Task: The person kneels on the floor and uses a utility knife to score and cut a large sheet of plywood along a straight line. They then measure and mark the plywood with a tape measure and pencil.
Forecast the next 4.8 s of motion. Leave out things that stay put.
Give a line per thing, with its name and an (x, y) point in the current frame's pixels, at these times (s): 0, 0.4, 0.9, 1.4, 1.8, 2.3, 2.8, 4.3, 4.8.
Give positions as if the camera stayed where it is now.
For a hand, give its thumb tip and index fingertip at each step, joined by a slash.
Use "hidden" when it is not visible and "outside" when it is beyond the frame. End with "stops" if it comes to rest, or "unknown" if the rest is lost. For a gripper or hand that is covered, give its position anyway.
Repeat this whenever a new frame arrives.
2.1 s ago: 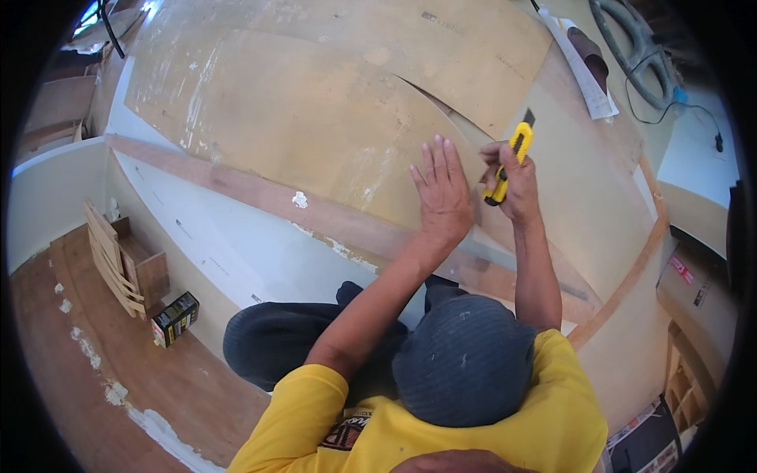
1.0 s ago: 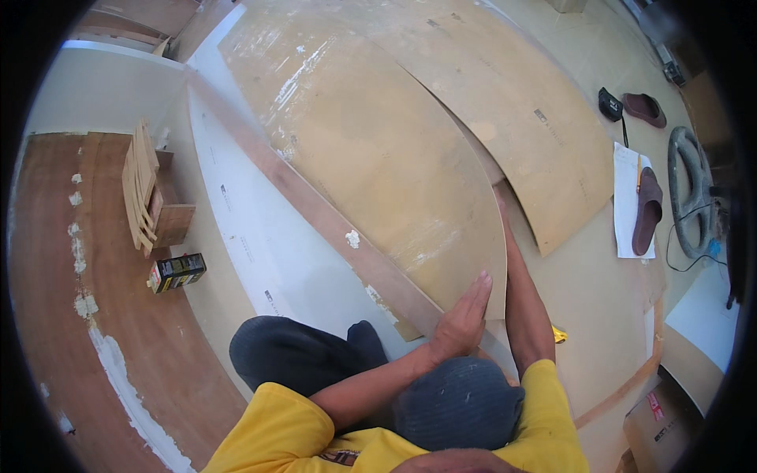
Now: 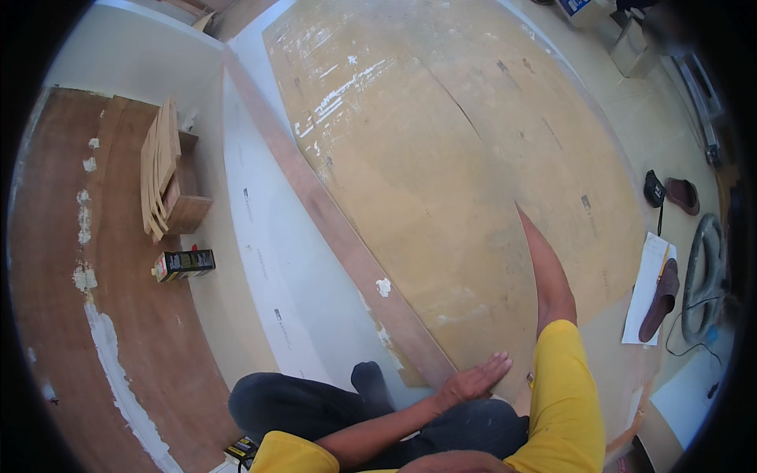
long reddish wooden strip: (337, 234) (337, 234) (337, 234) (337, 234) (337, 234) (337, 234) (337, 234) (424, 224) (425, 203)
large tan plywood sheet: (444, 148) (443, 153) (440, 139) (442, 138) (442, 133) (443, 138) (441, 132) (465, 178) (465, 178)
left hand: (486, 384)/(506, 358) (494, 383)/(506, 357) (391, 207)/(374, 187) unknown

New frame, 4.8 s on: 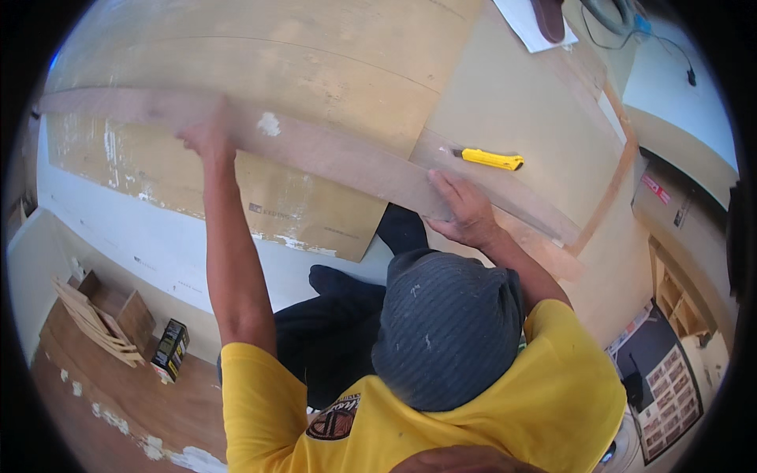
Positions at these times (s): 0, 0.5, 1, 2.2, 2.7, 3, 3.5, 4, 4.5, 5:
yellow utility knife: (490, 158) (490, 158) (490, 151) (431, 87) (417, 113) (425, 96) (426, 104) (433, 121) (435, 118) (434, 126)
long reddish wooden strip: (225, 116) (248, 97) (240, 90) (230, 46) (236, 61) (241, 50) (233, 58) (240, 72) (236, 76) (230, 80)
left hand: (225, 99)/(179, 136) (249, 83)/(195, 105) (276, 132)/(240, 128) (301, 142)/(239, 121) unknown
right hand: (433, 220)/(432, 174) (461, 180)/(461, 148) (497, 161)/(499, 154) (416, 112)/(430, 75) (409, 137)/(415, 97) (419, 120)/(425, 82) (414, 122)/(423, 88) (422, 132)/(431, 89) stops

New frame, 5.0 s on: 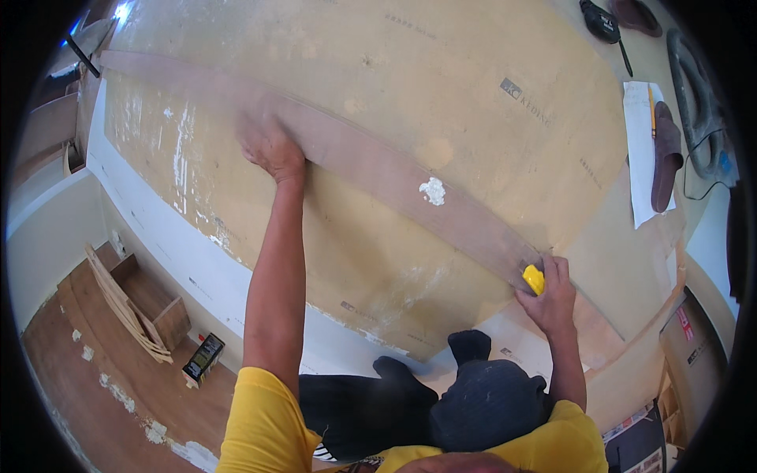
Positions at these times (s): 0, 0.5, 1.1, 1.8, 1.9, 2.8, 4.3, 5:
yellow utility knife: (533, 279) (536, 277) (537, 274) (558, 259) (569, 232) (203, 10) (217, 13) (215, 13)
long reddish wooden strip: (337, 142) (343, 144) (344, 144) (321, 124) (334, 131) (236, 90) (247, 103) (240, 95)
left hand: (270, 110)/(238, 112) (274, 113)/(241, 111) (276, 114)/(245, 114) (294, 119)/(258, 117) (296, 121)/(260, 118) (338, 141)/(303, 135) (145, 54)/(130, 72) (145, 52)/(131, 68)
right hand: (521, 284)/(544, 251) (523, 285)/(546, 251) (524, 283)/(546, 250) (536, 275)/(554, 248) (545, 246)/(560, 223) (209, 15)/(209, 1) (222, 19)/(218, 3) (219, 18)/(217, 3)

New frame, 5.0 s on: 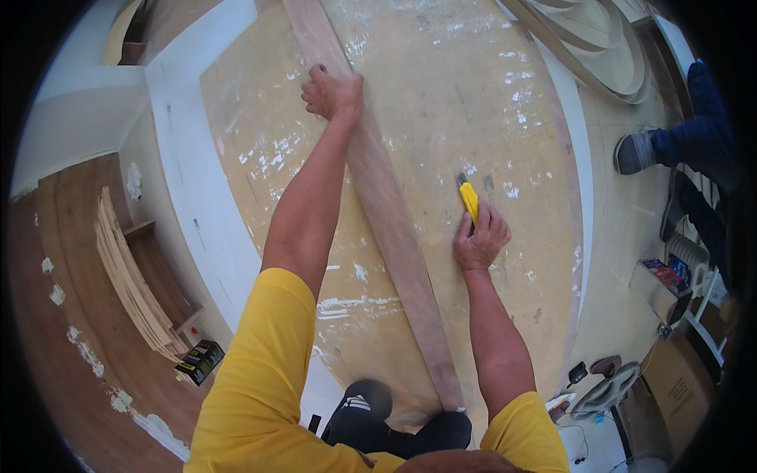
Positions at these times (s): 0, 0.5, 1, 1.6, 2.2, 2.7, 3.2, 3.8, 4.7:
yellow utility knife: (470, 201) (469, 203) (468, 203) (468, 203) (468, 198) (469, 218) (469, 195) (468, 198) (586, 264)
long reddish wooden strip: (381, 201) (380, 201) (380, 201) (379, 204) (400, 250) (406, 279) (407, 265) (397, 247) (390, 223)
left hand: (356, 80)/(317, 69) (355, 79)/(323, 69) (356, 80)/(326, 69) (356, 80)/(322, 70) (393, 143)/(347, 116) (402, 169)/(355, 141) (385, 164)/(359, 143) (384, 163)/(348, 137) (366, 97)/(329, 86)
right hand: (467, 216)/(481, 199) (467, 216)/(482, 199) (466, 218)/(481, 200) (466, 219)/(481, 201) (465, 215)/(479, 202) (465, 212)/(482, 198) (464, 212)/(478, 197) (464, 215)/(478, 200) (561, 262)/(572, 259)

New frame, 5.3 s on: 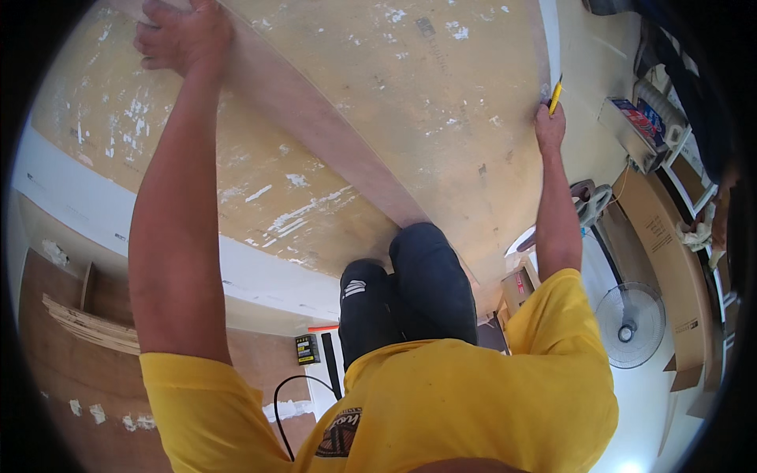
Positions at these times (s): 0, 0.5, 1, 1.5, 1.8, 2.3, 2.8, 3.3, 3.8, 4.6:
yellow utility knife: (555, 97) (591, 134) (579, 105) outside outside outside outside outside outside outside
long reddish wooden strip: (310, 121) (314, 124) (316, 123) (281, 92) (264, 77) (268, 81) (238, 53) (234, 51) (281, 91) (266, 79)
large tan plywood sheet: (337, 95) (344, 100) (301, 54) stops
left hand: outside/(146, 6) outside/(142, 5) outside/(144, 3) outside/(154, 9) outside/(157, 11) (217, 1)/(162, 12) unknown
right hand: (539, 108)/(545, 103) (578, 134)/(582, 133) (562, 99)/(563, 100) outside outside outside outside outside outside (375, 204)/(404, 172)

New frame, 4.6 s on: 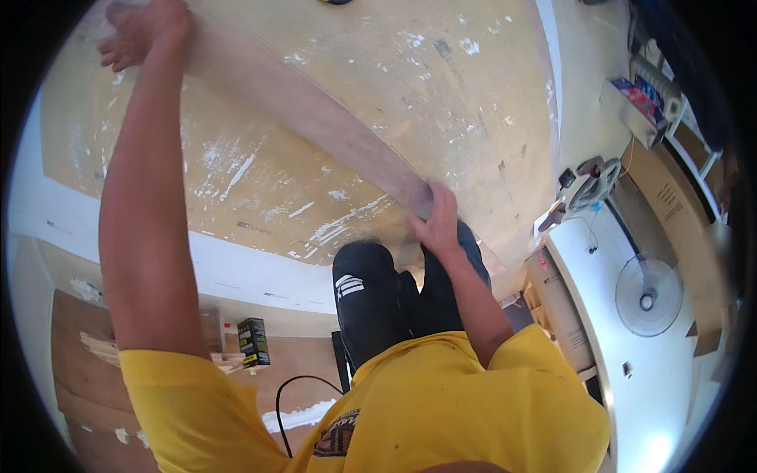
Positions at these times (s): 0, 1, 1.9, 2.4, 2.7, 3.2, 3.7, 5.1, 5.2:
yellow utility knife: (336, 2) (336, 2) (336, 2) (336, 2) outside hidden hidden (217, 26) (264, 51)
long reddish wooden strip: (302, 109) (305, 114) (296, 107) (256, 79) (252, 79) (241, 70) (233, 65) (288, 105) (295, 106)
left hand: outside/(113, 14) outside/(107, 23) outside/(113, 22) (137, 7)/(117, 16) (143, 8)/(119, 12) (151, 8)/(122, 16) (153, 10)/(122, 20) (139, 2)/(115, 14) (139, 6)/(113, 17)
right hand: (409, 208)/(432, 177) (407, 213)/(427, 186) (410, 210)/(427, 184) (397, 148)/(416, 116) (293, 6)/outside outside unknown

